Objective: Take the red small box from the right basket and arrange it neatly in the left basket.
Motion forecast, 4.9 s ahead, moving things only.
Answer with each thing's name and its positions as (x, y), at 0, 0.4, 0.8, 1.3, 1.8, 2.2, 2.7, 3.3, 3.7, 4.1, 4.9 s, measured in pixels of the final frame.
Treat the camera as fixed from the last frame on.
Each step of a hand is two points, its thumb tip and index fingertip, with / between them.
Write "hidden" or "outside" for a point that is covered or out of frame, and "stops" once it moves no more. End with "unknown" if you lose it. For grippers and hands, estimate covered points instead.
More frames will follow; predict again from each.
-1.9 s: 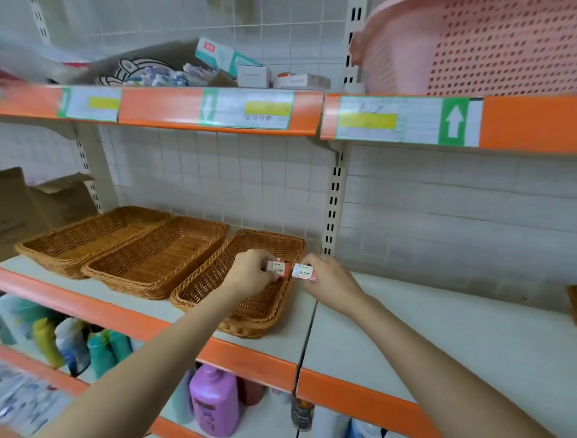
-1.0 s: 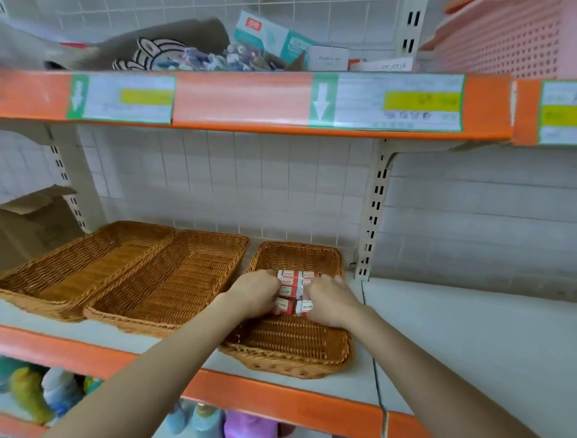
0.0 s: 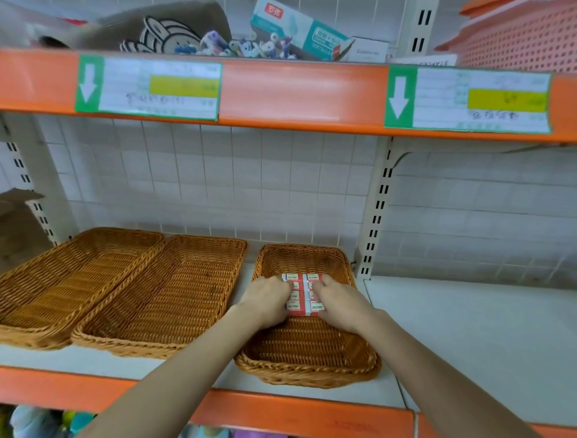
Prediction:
small red and white box: hidden hidden hidden hidden hidden hidden hidden hidden hidden outside (350, 288)
small red and white box: hidden hidden hidden hidden hidden hidden hidden hidden hidden outside (390, 300)
left hand: (297, 302)/(291, 290) (300, 303)/(294, 284) (339, 296)/(326, 265) (429, 313)/(407, 277) (497, 322)/(472, 284) outside outside outside outside outside (357, 298)/(349, 279)
right hand: (315, 307)/(309, 282) (316, 297)/(312, 281) (341, 298)/(344, 268) (438, 323)/(430, 286) (513, 333)/(508, 295) outside outside outside outside outside (400, 296)/(395, 293)

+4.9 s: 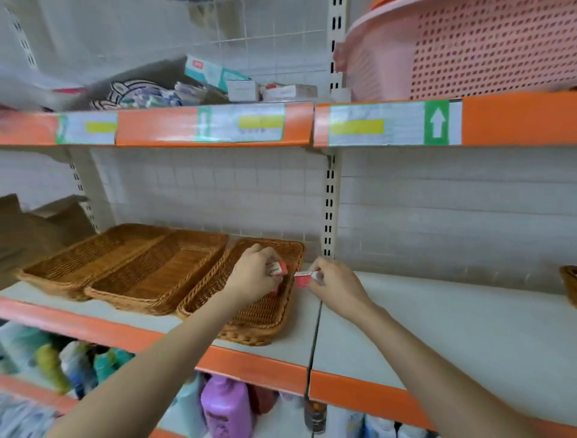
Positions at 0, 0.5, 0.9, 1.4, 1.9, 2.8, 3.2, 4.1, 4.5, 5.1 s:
small red and white box: (278, 268) (251, 287) (244, 297) (243, 299) (240, 299) (242, 294) stops
small red and white box: (305, 277) (271, 292) (263, 307) (260, 307) (266, 303) (265, 297) stops
left hand: (282, 276)/(280, 261) (254, 299)/(257, 281) (247, 307)/(252, 290) (245, 303)/(250, 290) (239, 296)/(240, 290) (246, 290)/(248, 281) (253, 280)/(256, 268) (368, 307)/(362, 273) (421, 314)/(414, 280) outside
right hand: (312, 274)/(311, 272) (274, 278)/(265, 272) (256, 296)/(248, 289) (261, 302)/(254, 292) (263, 301)/(264, 296) (264, 293)/(263, 282) (266, 289)/(266, 273) (381, 314)/(389, 280) (434, 318)/(442, 289) outside

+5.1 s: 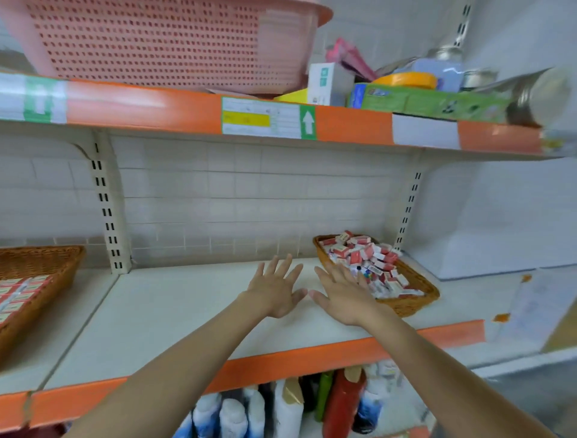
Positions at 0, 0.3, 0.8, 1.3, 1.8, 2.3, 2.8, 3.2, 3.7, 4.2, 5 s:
small red and white box: hidden hidden hidden hidden (293, 273) (120, 280) outside outside outside outside outside
small red and white box: hidden hidden hidden hidden (322, 276) (149, 285) (23, 282) outside outside outside outside
left hand: (306, 288)/(301, 260) (354, 290)/(347, 263) (371, 273)/(362, 268) (369, 261)/(360, 265) (291, 269)/(284, 271) (115, 275)/(121, 275) outside outside outside outside outside
right hand: (311, 288)/(316, 263) (358, 286)/(361, 264) (400, 277)/(407, 270) (409, 262)/(404, 260) (323, 268)/(319, 262) (161, 274)/(158, 270) (45, 269)/(38, 268) outside outside (1, 310)/outside outside

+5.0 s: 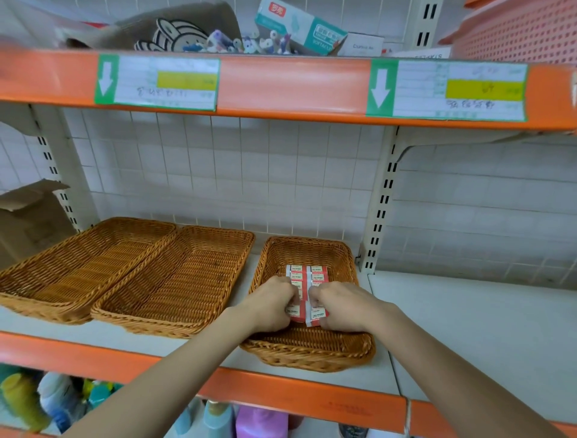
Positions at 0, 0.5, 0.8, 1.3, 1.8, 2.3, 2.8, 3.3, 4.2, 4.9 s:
left hand: (288, 305)/(296, 297) (293, 313)/(299, 297) (308, 300)/(305, 288) (359, 300)/(349, 271) (463, 328)/(437, 287) (565, 332)/(538, 291) outside outside outside outside
right hand: (315, 317)/(313, 302) (315, 319)/(311, 302) (318, 305)/(314, 292) (366, 313)/(372, 276) (471, 336)/(464, 294) (570, 343)/(565, 305) outside outside outside outside

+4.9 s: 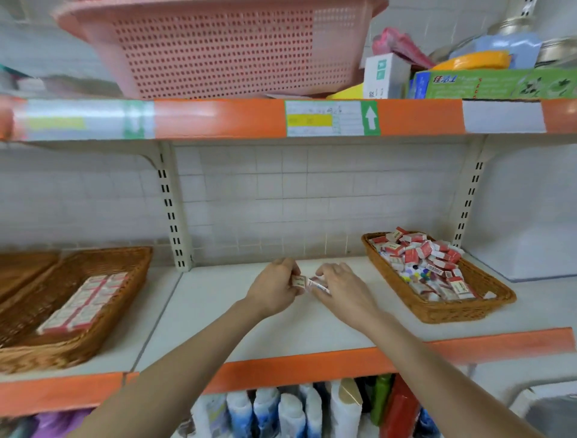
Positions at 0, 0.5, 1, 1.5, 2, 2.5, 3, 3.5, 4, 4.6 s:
small red and white box: (298, 282) (153, 287) (86, 293) (58, 304) (65, 309) (61, 305) (56, 322) (50, 327) (46, 335) (45, 333)
small red and white box: (318, 284) (177, 291) (111, 291) (79, 299) (84, 298) (83, 305) (78, 312) (70, 331) (73, 332) (62, 332)
left hand: (302, 286)/(296, 273) (160, 292)/(155, 280) (89, 300)/(84, 285) (56, 305)/(62, 289) (62, 308)/(80, 286) (61, 306)/(74, 285) (54, 312)/(69, 294) (41, 329)/(56, 316) (33, 332)/(42, 326) (46, 332)/(50, 321)
right hand: (309, 279)/(316, 268) (163, 292)/(175, 276) (92, 300)/(102, 281) (67, 302)/(75, 283) (72, 305)/(81, 286) (87, 305)/(76, 293) (73, 314)/(86, 296) (66, 332)/(83, 318) (66, 339)/(85, 318) (60, 327)/(75, 319)

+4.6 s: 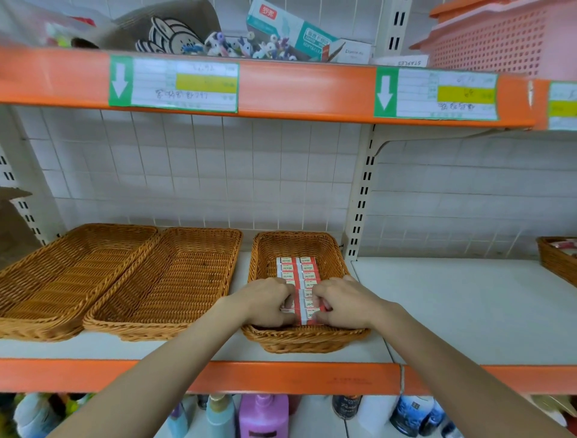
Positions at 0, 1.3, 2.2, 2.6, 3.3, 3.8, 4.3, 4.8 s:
small red and white box: hidden hidden hidden hidden outside (539, 275) (409, 275) (329, 262)
small red and white box: hidden hidden hidden hidden outside (569, 276) (445, 279) (366, 258)
left hand: (297, 315)/(287, 302) (483, 298)/(460, 264) outside outside outside (547, 281)/(531, 265) (416, 281)/(408, 261) (336, 269)/(329, 254)
right hand: (310, 311)/(315, 303) (496, 302)/(492, 270) outside outside outside (568, 273)/(566, 268) (443, 275)/(445, 272) (361, 257)/(364, 254)

